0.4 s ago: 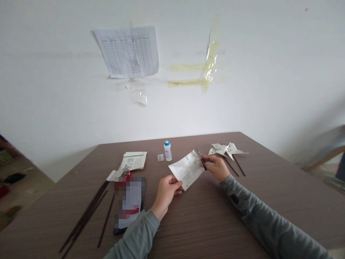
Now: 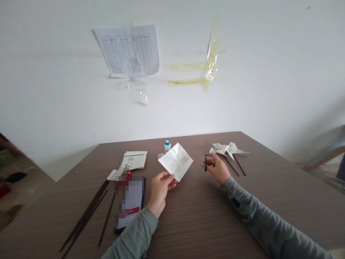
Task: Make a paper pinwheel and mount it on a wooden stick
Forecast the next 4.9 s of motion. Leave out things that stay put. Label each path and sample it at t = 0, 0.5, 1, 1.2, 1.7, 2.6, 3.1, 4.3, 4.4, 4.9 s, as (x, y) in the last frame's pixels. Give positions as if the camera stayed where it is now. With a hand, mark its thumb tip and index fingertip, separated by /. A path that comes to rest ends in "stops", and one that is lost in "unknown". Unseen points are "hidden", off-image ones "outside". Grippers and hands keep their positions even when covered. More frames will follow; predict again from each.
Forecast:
printed paper square: (176, 161) (168, 155) (167, 153) stops
black-handled scissors: (206, 158) (193, 179) (187, 184) stops
left hand: (179, 174)/(172, 176) (174, 168)/(170, 169) (175, 167)/(169, 170) (176, 167)/(169, 170) (177, 167)/(169, 170) (178, 166)/(171, 170) (176, 167)/(171, 169) stops
right hand: (198, 163)/(203, 159) (186, 180)/(187, 178) (179, 191)/(182, 190) (177, 193)/(182, 191) (178, 193)/(181, 190) (178, 191)/(181, 190) (179, 192)/(181, 190) (179, 193)/(181, 192) stops

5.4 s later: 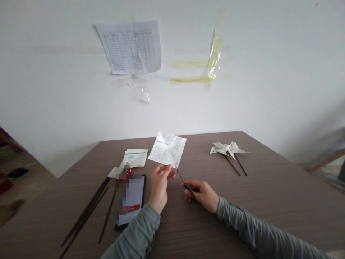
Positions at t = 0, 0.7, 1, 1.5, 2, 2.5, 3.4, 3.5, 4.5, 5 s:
left hand: (176, 163)/(168, 166) (177, 164)/(168, 167) (178, 164)/(170, 167) (178, 164)/(170, 167) (178, 165)/(170, 168) (179, 166)/(171, 169) (180, 166)/(172, 170) stops

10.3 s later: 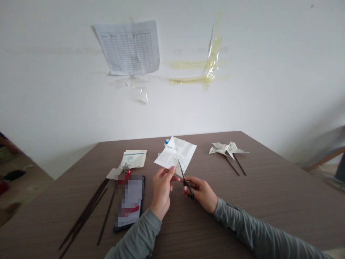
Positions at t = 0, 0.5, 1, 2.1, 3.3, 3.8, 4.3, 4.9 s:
printed paper square: (176, 155) (175, 155) (173, 156) (188, 160) (184, 161) (179, 158) (171, 154) (166, 153)
black-handled scissors: (184, 180) (184, 181) (190, 184) (204, 162) (200, 165) (200, 166) (196, 172) (189, 183)
left hand: (180, 165)/(173, 170) (180, 164)/(173, 170) (174, 163)/(169, 169) (180, 166)/(174, 171) (186, 175)/(183, 177) (182, 173)/(178, 177) (174, 169)/(172, 172) (171, 166)/(166, 169)
right hand: (177, 191)/(178, 186) (177, 191)/(179, 187) (184, 188)/(184, 181) (196, 166)/(200, 162) (190, 170)/(196, 165) (190, 170)/(194, 166) (190, 174)/(188, 171) (183, 187)/(182, 188)

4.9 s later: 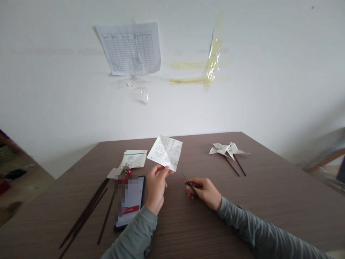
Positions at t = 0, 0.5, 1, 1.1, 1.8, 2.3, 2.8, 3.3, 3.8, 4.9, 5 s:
right hand: (182, 187)/(182, 188) (179, 194)/(181, 195) (178, 194)/(181, 195) (179, 193)/(181, 195) (179, 193)/(180, 194) stops

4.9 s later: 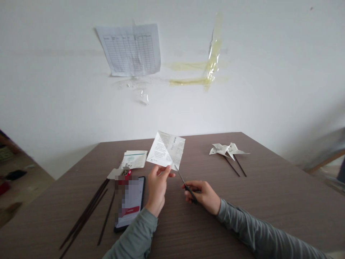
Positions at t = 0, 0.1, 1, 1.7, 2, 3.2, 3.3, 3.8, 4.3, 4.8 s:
printed paper square: (167, 150) (167, 150) (169, 151) (170, 151) (170, 151) (171, 152) stops
left hand: (174, 164)/(167, 171) (174, 163)/(167, 171) (176, 165)/(168, 172) (177, 165)/(168, 172) (176, 165)/(168, 172) (178, 167)/(169, 172) stops

